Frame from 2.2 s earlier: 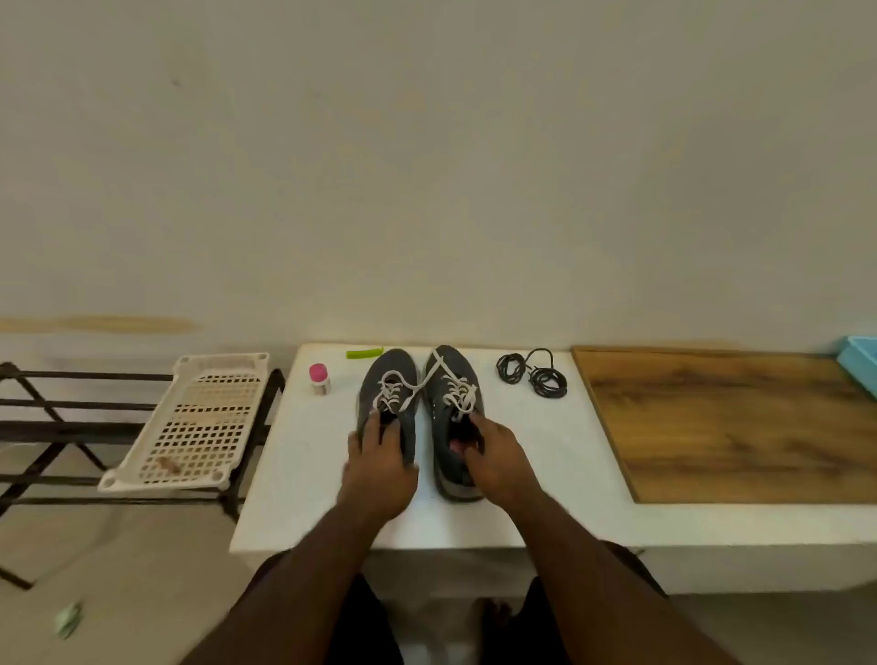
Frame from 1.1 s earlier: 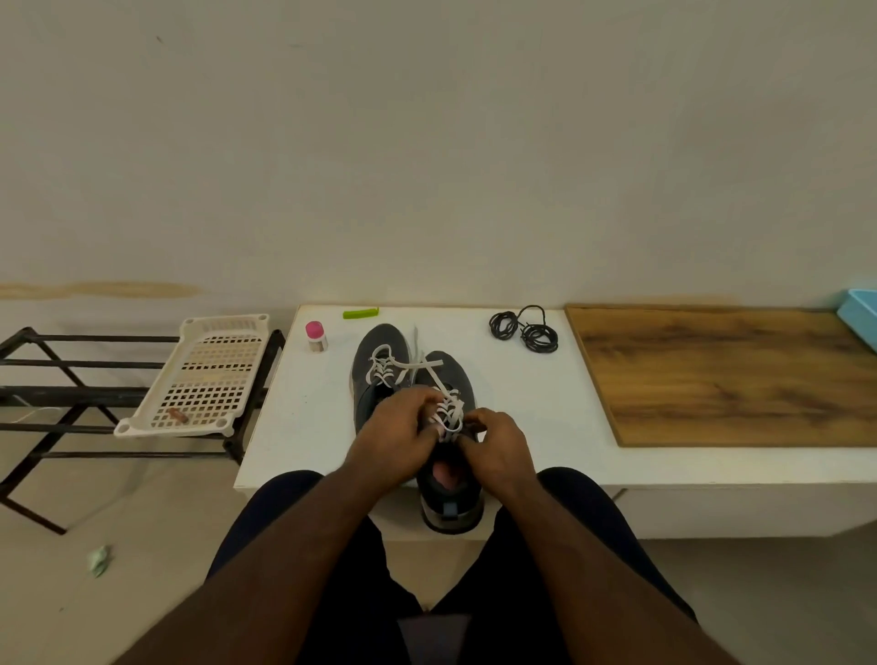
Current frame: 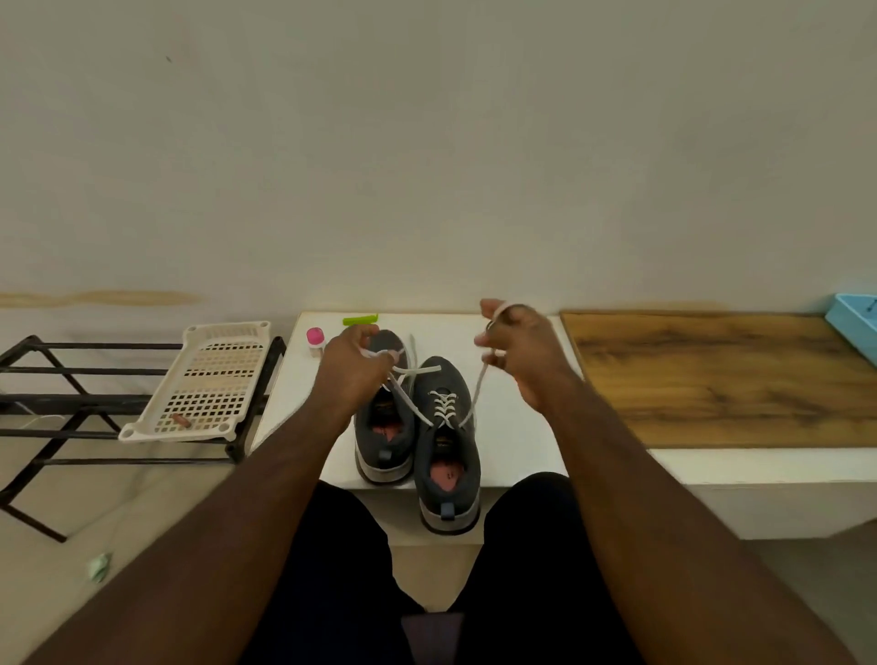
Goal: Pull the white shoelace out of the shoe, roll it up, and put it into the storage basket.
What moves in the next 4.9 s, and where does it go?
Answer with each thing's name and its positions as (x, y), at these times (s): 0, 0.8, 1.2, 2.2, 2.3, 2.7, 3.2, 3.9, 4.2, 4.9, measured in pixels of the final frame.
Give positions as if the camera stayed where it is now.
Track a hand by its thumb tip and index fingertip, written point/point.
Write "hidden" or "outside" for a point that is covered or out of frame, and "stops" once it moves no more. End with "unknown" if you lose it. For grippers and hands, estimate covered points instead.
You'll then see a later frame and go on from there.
left hand: (393, 352)/(376, 328) (423, 440)/(428, 413) (445, 421)/(453, 413) (439, 422)/(443, 415) (426, 411)/(432, 409) (441, 422)/(444, 417) (441, 427)/(443, 420) (409, 401)/(402, 378) (434, 428)/(419, 431) (425, 418)/(417, 434)
right hand: (484, 340)/(480, 312) (471, 443)/(480, 437) (464, 442)/(479, 438) (461, 443)/(476, 441) (461, 443)/(475, 441) (461, 444)/(476, 441) (461, 443)/(476, 443) (457, 444)/(473, 441) (446, 424)/(443, 405) (442, 423)/(442, 413)

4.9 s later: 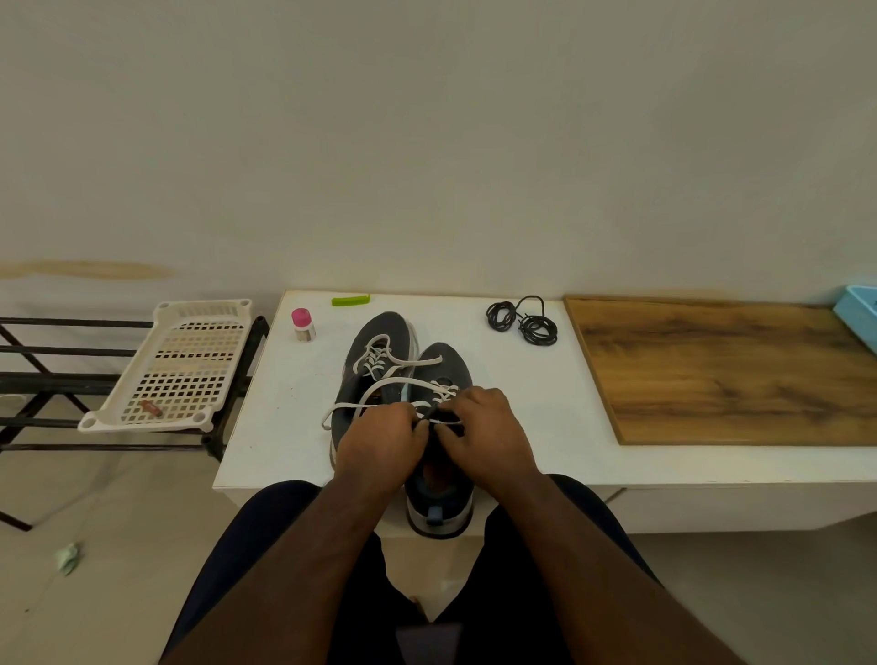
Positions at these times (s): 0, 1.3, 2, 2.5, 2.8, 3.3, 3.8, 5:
left hand: (424, 413)/(414, 431) (423, 414)/(414, 434) (423, 413)/(415, 435) (425, 416)/(414, 435) (414, 426)/(402, 439) (443, 426)/(450, 407) (427, 399)/(428, 401) (429, 401)/(431, 398)
right hand: (442, 419)/(441, 407) (438, 433)/(441, 417) (443, 424)/(447, 412) (468, 411)/(476, 396) (463, 426)/(474, 426) (461, 433)/(469, 437) stops

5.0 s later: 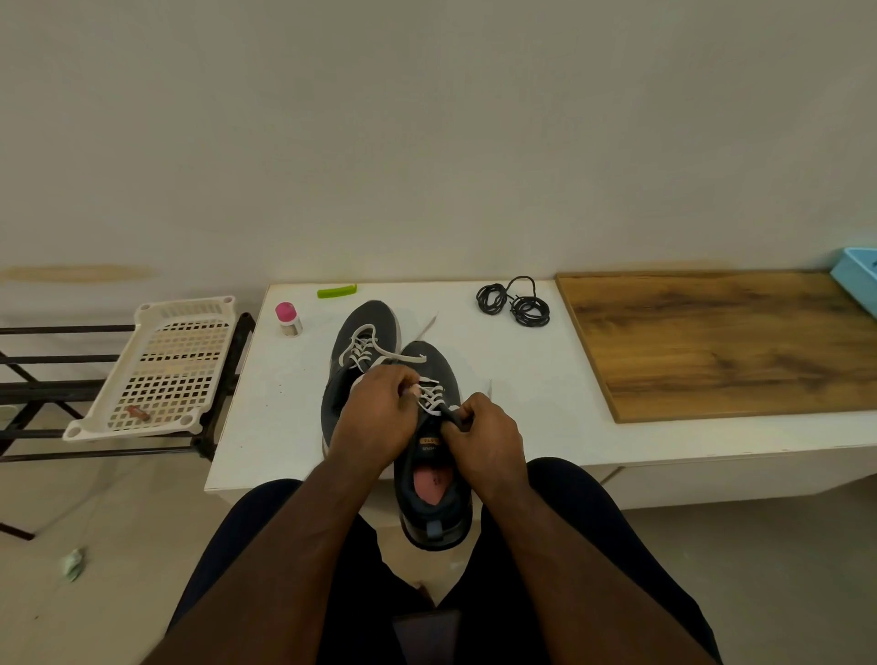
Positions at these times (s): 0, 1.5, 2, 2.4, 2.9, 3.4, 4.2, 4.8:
left hand: (418, 391)/(419, 387) (398, 386)/(404, 388) (415, 396)/(416, 397) (433, 411)/(427, 398) (433, 409)/(427, 393) (407, 397)/(405, 399) (389, 385)/(385, 398) (415, 415)/(401, 435)
right hand: (446, 421)/(459, 425) (446, 422)/(457, 425) (445, 423)/(458, 425) (445, 423)/(457, 424) (443, 423)/(455, 424) (447, 427)/(457, 426) (454, 427)/(465, 426) (437, 405)/(428, 399)

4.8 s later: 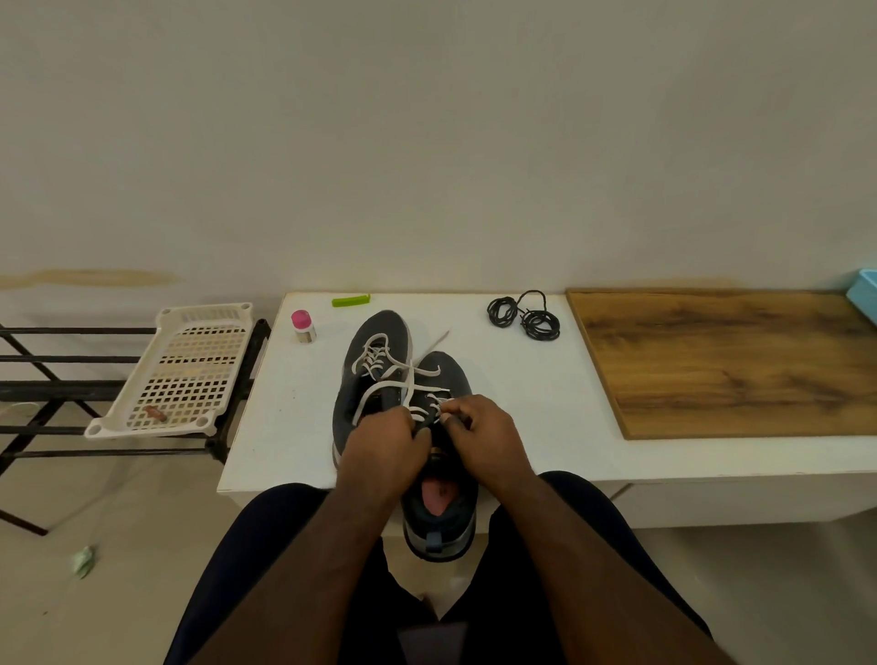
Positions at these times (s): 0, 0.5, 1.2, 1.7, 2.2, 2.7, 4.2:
right hand: (447, 414)/(439, 408) (465, 409)/(461, 413) (447, 421)/(443, 424) (469, 412)/(459, 416) (467, 413)/(460, 409) (459, 410)/(453, 417) (458, 418)/(453, 427)

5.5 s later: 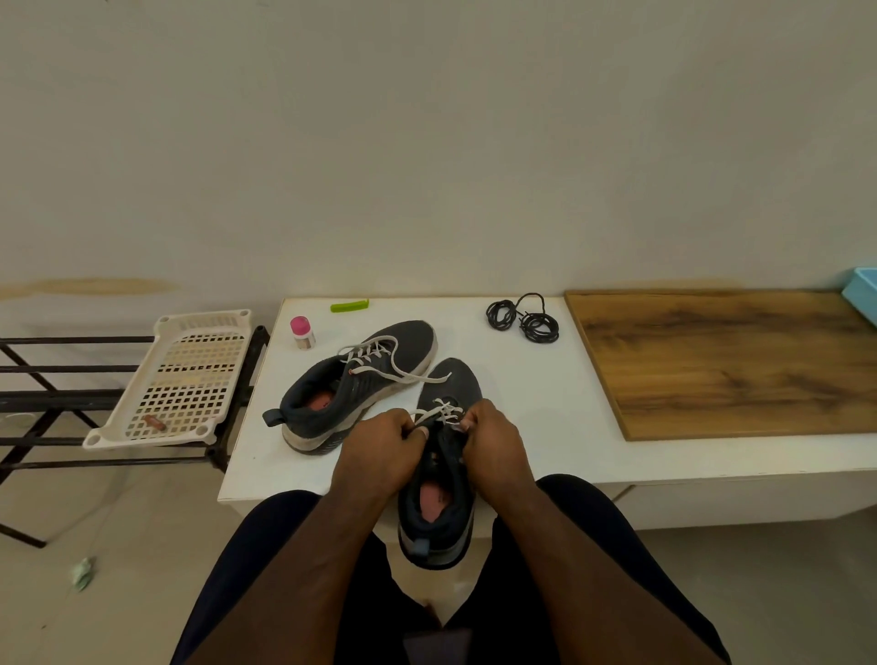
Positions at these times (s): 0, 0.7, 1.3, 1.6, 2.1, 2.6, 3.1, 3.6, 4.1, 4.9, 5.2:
left hand: (423, 425)/(415, 437) (435, 420)/(427, 423) (439, 428)/(443, 407) (426, 426)/(437, 406) (427, 418)/(431, 422) (432, 423)/(434, 428) (438, 430)/(438, 394) (410, 397)/(416, 402) (433, 425)/(432, 413) (425, 415)/(426, 411) (374, 395)/(374, 400)
right hand: (473, 430)/(464, 430) (446, 437)/(458, 429) (459, 432)/(467, 435) (471, 434)/(478, 439) (457, 435)/(471, 441) stops

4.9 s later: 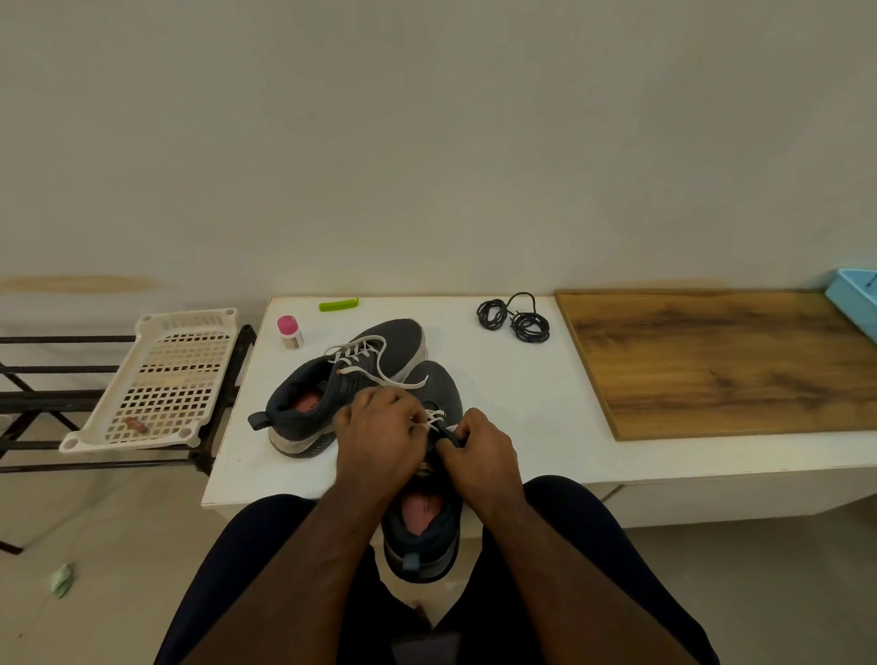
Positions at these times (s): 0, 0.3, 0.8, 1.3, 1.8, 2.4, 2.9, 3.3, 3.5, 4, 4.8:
white shoelace: (433, 418) (415, 418) (437, 418) (419, 416) (417, 415) (414, 416) (424, 416) (416, 416) (423, 417) stops
left hand: (415, 417)/(416, 413) (363, 397)/(363, 401) (427, 428)/(430, 414) (370, 403)/(366, 378) (406, 429)/(397, 445) stops
right hand: (444, 439)/(457, 441) (444, 439)/(458, 441) (445, 441)/(459, 443) (444, 439)/(460, 440) (425, 427)/(421, 420) (431, 424)/(428, 420) (454, 415)/(450, 423) (440, 421)/(437, 428) (441, 426)/(439, 405) (427, 428)/(424, 422) (432, 427)/(429, 417)

